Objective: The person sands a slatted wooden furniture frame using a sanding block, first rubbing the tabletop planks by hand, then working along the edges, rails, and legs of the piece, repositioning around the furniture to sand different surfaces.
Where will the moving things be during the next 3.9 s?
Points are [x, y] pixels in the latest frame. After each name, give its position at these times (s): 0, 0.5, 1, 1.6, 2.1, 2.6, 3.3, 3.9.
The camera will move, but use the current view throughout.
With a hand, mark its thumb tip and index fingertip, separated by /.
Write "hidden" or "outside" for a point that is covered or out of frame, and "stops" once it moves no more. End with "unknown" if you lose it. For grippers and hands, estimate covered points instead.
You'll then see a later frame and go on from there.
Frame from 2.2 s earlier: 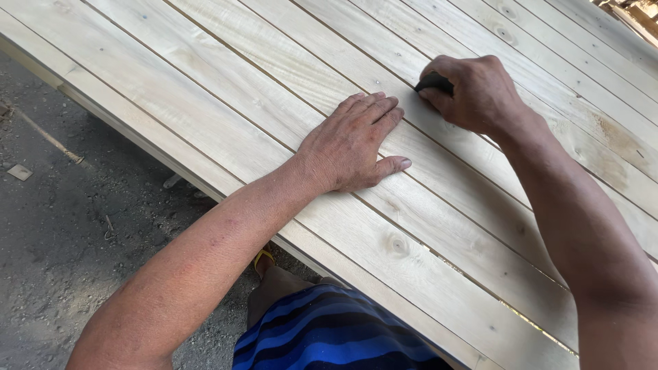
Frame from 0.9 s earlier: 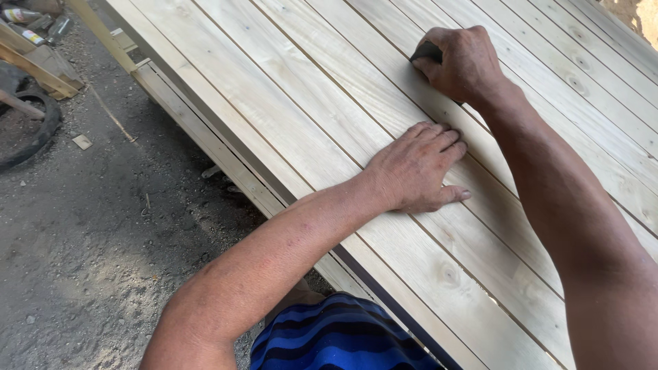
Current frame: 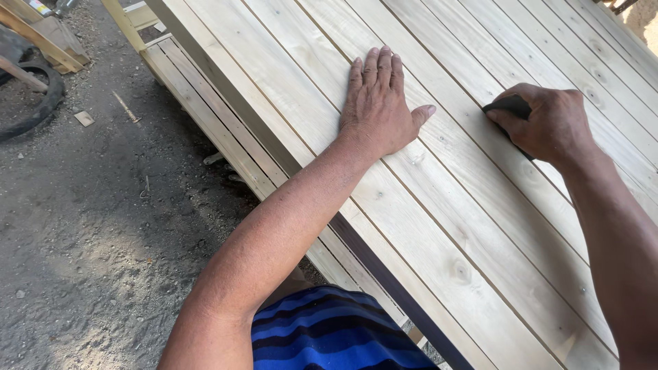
black folded sandpaper: [509, 107] [415, 9] [461, 72] [470, 203] [476, 321] outside outside outside
left hand: [428, 106]/[394, 55] [430, 105]/[394, 52] [440, 144]/[411, 86] [451, 175]/[460, 143] [438, 288]/[451, 279] outside outside outside
right hand: [486, 106]/[491, 94] [410, 25]/[419, 16] [453, 56]/[450, 50] [454, 179]/[497, 150] [466, 298]/[514, 295] outside outside outside

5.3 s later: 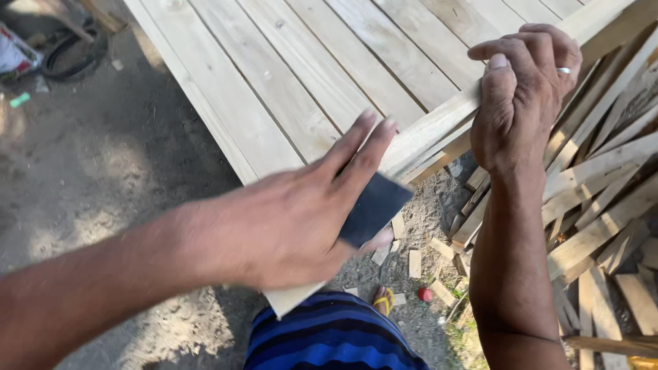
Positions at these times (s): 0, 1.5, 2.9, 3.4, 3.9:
black folded sandpaper: [372, 209] [315, 169] [335, 168] [507, 70] [345, 191]
left hand: [379, 245]/[369, 130] [277, 240]/[248, 196] [245, 269]/[225, 227] [297, 264]/[252, 233] [246, 257]/[231, 213]
right hand: [512, 61]/[482, 46] [325, 198]/[325, 155] [359, 181]/[355, 156] [486, 96]/[474, 58] [362, 182]/[343, 163]

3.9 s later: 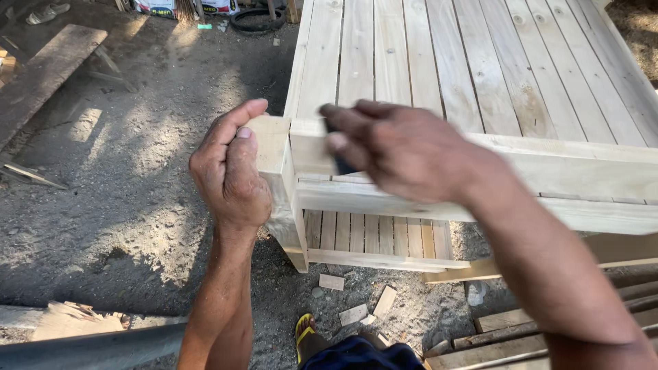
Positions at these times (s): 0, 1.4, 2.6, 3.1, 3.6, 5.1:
black folded sandpaper: [339, 150] [492, 157] [519, 157] [473, 144] [634, 170] outside
left hand: [241, 136]/[256, 106] [413, 138]/[409, 112] [476, 140]/[458, 141] [468, 140]/[454, 137] [454, 138]/[443, 129] [466, 155]/[454, 153]
right hand: [354, 144]/[354, 135] [496, 162]/[494, 153] [551, 166]/[556, 166] [507, 164]/[510, 155] [642, 164]/[629, 171] outside

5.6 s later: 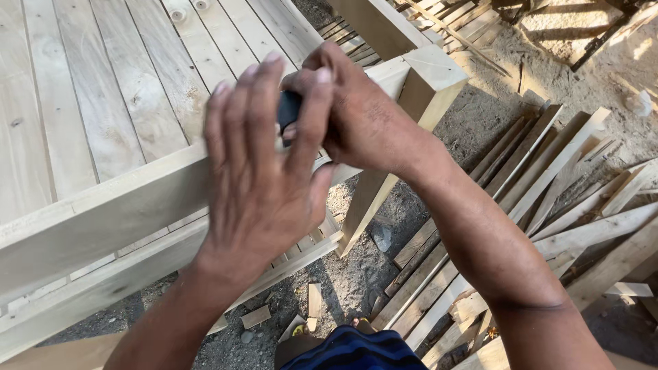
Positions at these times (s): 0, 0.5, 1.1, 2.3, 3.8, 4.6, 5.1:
black folded sandpaper: [290, 110] [362, 56] [342, 93] [392, 66] [321, 103] [431, 87] [428, 70]
left hand: [328, 158]/[309, 93] [319, 79]/[337, 14] [353, 107]/[338, 59] [388, 91]/[363, 56] [400, 59]/[351, 64] [448, 79]/[393, 51] [451, 85]/[404, 52]
right hand: [302, 114]/[299, 86] [390, 5]/[382, 9] [417, 16]/[401, 23] [443, 17]/[422, 2] [417, 32]/[377, 48] [415, 33]/[377, 51] [418, 34]/[382, 54]

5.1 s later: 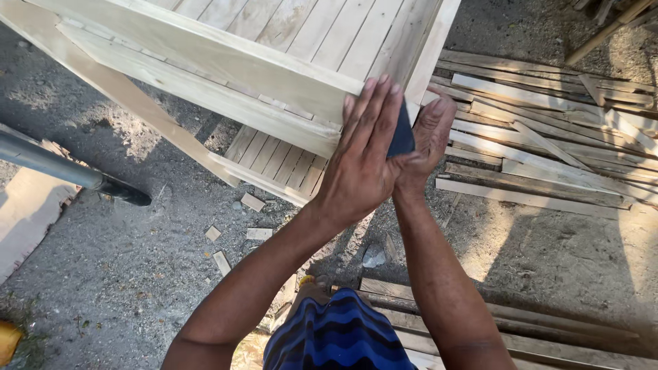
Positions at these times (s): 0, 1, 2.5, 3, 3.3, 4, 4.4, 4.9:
black folded sandpaper: [401, 134] [409, 136] [398, 130] [388, 158] [396, 146] [388, 144] [404, 139] [389, 107]
left hand: [411, 164]/[392, 101] [408, 141]/[413, 103] [394, 59]/[375, 71] [389, 64]/[370, 86] [391, 62]/[374, 85] [377, 88]/[374, 59] [372, 115]/[351, 47] [369, 157]/[351, 53]
right hand: [443, 105]/[420, 99] [441, 111]/[429, 81] [395, 152]/[428, 121] [383, 156]/[416, 111] [385, 152]/[403, 100] [379, 137]/[400, 99] [374, 158]/[379, 110] [400, 158]/[382, 122]

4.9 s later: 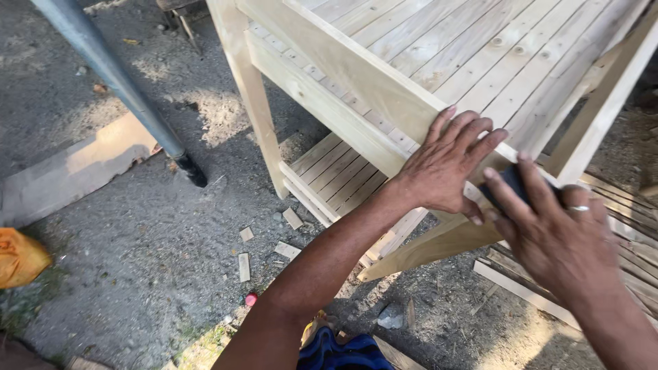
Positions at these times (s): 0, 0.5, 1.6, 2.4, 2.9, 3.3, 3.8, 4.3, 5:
black folded sandpaper: [514, 185] [511, 183] [508, 181] [522, 214] [618, 204] [566, 182] [554, 186] [551, 211] [555, 217]
left hand: [479, 224]/[501, 130] [481, 212]/[506, 131] [483, 211]/[504, 132] [477, 221]/[497, 136] [566, 151]/[517, 168] [551, 156]/[521, 166] [549, 153]/[525, 168] [560, 159]/[519, 170] [559, 156]/[521, 170]
right hand: [511, 235]/[501, 196] [497, 230]/[494, 185] [492, 227]/[488, 180] [488, 239]/[496, 195] [603, 223]/[635, 189] [565, 214]/[588, 172] [554, 210]/[583, 176] [554, 211]/[590, 182] [542, 223]/[584, 188]

